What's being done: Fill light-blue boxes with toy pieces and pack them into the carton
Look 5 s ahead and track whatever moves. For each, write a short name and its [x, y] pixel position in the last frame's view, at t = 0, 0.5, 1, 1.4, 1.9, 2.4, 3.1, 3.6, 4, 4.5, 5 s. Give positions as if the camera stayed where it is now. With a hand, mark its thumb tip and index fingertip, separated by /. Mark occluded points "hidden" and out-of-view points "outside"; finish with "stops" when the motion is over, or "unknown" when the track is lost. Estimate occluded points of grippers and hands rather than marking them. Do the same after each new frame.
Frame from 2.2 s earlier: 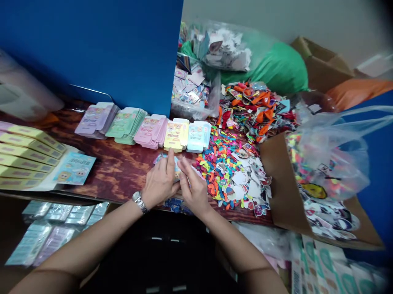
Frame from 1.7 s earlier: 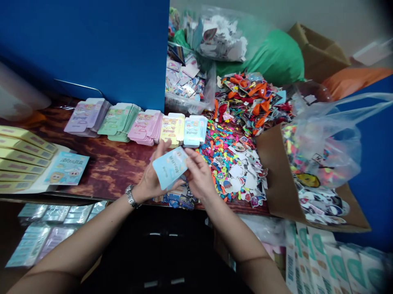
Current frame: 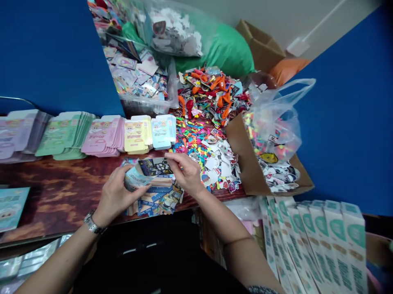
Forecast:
light-blue printed box: [136, 176] [138, 172] [146, 174] [156, 177] [158, 177] [159, 178] [161, 171] [161, 171] [162, 170] [164, 170] [167, 170]
dark printed card packet: [155, 167] [154, 166] [157, 171] [159, 174] [161, 174] [163, 175] hidden hidden hidden hidden hidden
left hand: [148, 184]/[137, 166] [144, 180]/[137, 162] [151, 181]/[146, 161] [157, 185]/[152, 162] [159, 186]/[153, 163] [160, 187]/[156, 166] [167, 178]/[158, 158] [163, 178]/[158, 159] [163, 178]/[158, 156] [167, 177]/[160, 154] [168, 179]/[163, 157]
right hand: [172, 161]/[165, 155] [171, 163]/[156, 162] [158, 174]/[146, 171] [195, 158]/[197, 153] [194, 154]/[196, 155] [196, 148]/[196, 142] [170, 166]/[165, 164] [172, 169]/[173, 171] [170, 167]/[166, 162] [203, 131]/[199, 130] [203, 128]/[205, 126]

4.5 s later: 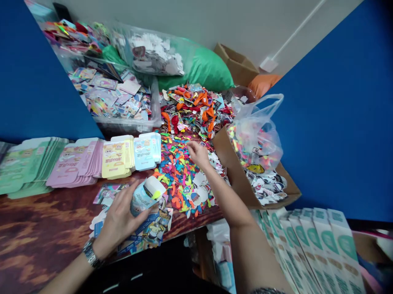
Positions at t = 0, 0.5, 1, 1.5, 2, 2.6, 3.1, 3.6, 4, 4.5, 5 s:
light-blue printed box: [146, 197] [150, 195] [149, 191] [151, 186] [156, 194] [151, 192] [146, 200] [136, 199] [122, 202] [111, 213] [110, 219]
left hand: [149, 205]/[141, 180] [151, 206]/[144, 182] [154, 201]/[143, 178] [157, 193]/[147, 174] [159, 203]/[151, 177] [155, 202]/[146, 178] [153, 209]/[144, 182] [146, 205]/[132, 180] [139, 207]/[122, 183] [133, 210]/[116, 186] [136, 213]/[117, 189]
right hand: [188, 148]/[185, 146] [189, 143]/[192, 140] [193, 142]/[191, 140] [160, 179]/[151, 172] [183, 144]/[179, 143] [173, 141]/[173, 134] [171, 142]/[173, 137] [173, 137]/[171, 137] [142, 183]/[137, 175] [132, 201]/[124, 196] [128, 196]/[121, 192]

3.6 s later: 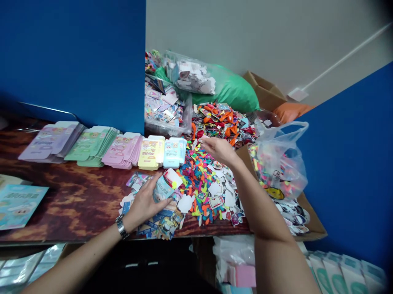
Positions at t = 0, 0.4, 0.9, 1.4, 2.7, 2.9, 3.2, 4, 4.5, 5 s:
light-blue printed box: [166, 187] [159, 185] [156, 188] [157, 191] [152, 192] [150, 191] [143, 190] [50, 202] [47, 210] [47, 210]
light-blue printed box: [174, 152] [174, 152] [174, 152] [174, 152] [174, 152] [174, 152] [174, 152] [174, 154] [170, 164] [158, 181]
left hand: [170, 196]/[162, 172] [164, 196]/[155, 172] [161, 196]/[153, 172] [163, 199]/[154, 174] [156, 201]/[144, 173] [153, 201]/[142, 173] [147, 203]/[135, 174] [79, 198]/[52, 173] [168, 190]/[154, 162] [161, 191]/[150, 169]
right hand: [202, 144]/[199, 144] [173, 175]/[169, 168] [165, 187]/[159, 181] [165, 181]/[160, 176] [161, 198]/[152, 185] [156, 199]/[150, 181] [143, 203]/[137, 183] [171, 160]/[171, 140] [180, 156]/[178, 151] [168, 190]/[165, 179]

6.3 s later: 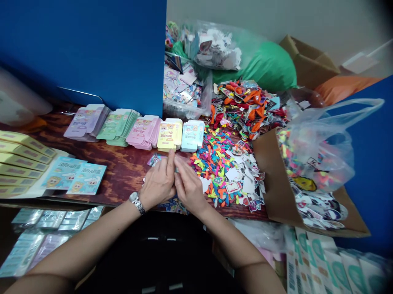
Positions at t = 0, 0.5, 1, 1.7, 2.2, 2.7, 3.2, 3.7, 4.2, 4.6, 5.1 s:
light-blue printed box: [175, 167] [171, 173] [165, 164] [172, 173] [178, 174] [179, 176] [180, 177] [188, 172] [189, 170] [187, 169] [187, 172]
left hand: [173, 177]/[173, 151] [184, 186]/[170, 148] [173, 179]/[162, 152] [174, 180]/[172, 162] [180, 183]/[175, 161] [180, 184]/[176, 162] [181, 185]/[177, 163] [187, 179]/[185, 160] [187, 179]/[186, 160] [189, 178]/[185, 156] [187, 180]/[185, 160]
right hand: [176, 178]/[174, 158] [185, 164]/[182, 154] [185, 183]/[186, 177] [187, 172]/[179, 163] [201, 188]/[201, 177] [217, 167]/[217, 162] [208, 163]/[208, 164] [197, 169]/[196, 171] [197, 168]/[194, 168] [210, 154]/[205, 150] [225, 158]/[221, 158]

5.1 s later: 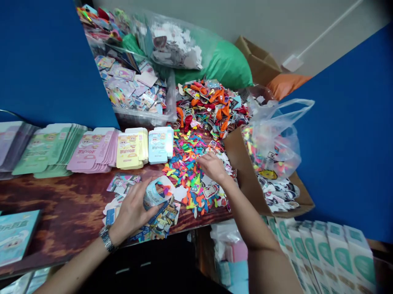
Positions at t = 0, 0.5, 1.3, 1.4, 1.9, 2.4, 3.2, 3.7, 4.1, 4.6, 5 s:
light-blue printed box: [157, 193] [160, 194] [160, 193] [160, 193] [160, 192] [160, 193] [154, 188] [148, 194] [146, 196] [146, 198] [143, 201]
left hand: [159, 200]/[153, 178] [161, 202]/[157, 178] [162, 202]/[157, 178] [161, 202]/[157, 178] [161, 202]/[157, 178] [161, 201]/[157, 178] [163, 198]/[152, 174] [160, 203]/[146, 177] [156, 206]/[142, 180] [156, 206]/[142, 181] [154, 208]/[141, 181]
right hand: [199, 163]/[196, 164] [193, 156]/[191, 152] [193, 145]/[190, 144] [191, 144]/[188, 142] [196, 142]/[195, 142] [185, 145]/[181, 142] [183, 154]/[183, 154] [157, 184]/[156, 185] [153, 187]/[154, 190] [152, 193]/[146, 187] [150, 198]/[147, 188]

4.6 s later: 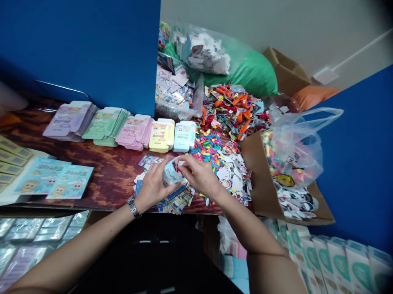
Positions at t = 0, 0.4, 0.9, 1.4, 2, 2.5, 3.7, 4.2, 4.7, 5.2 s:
light-blue printed box: [173, 172] [173, 172] [173, 174] [171, 175] [171, 174] [171, 172] [171, 173] [167, 174] [165, 174] [96, 182]
left hand: [180, 181]/[171, 158] [178, 182]/[172, 157] [178, 183]/[173, 158] [176, 182]/[172, 159] [174, 183]/[170, 158] [176, 183]/[168, 156] [176, 185]/[170, 162] [173, 183]/[161, 155] [168, 183]/[157, 153] [115, 186]/[91, 161]
right hand: [180, 167]/[176, 162] [180, 168]/[179, 161] [182, 165]/[176, 163] [178, 168]/[173, 161] [177, 169]/[174, 171] [181, 168]/[177, 169] [181, 172]/[178, 158] [177, 173]/[168, 170] [171, 179]/[173, 157] [185, 144]/[187, 126]

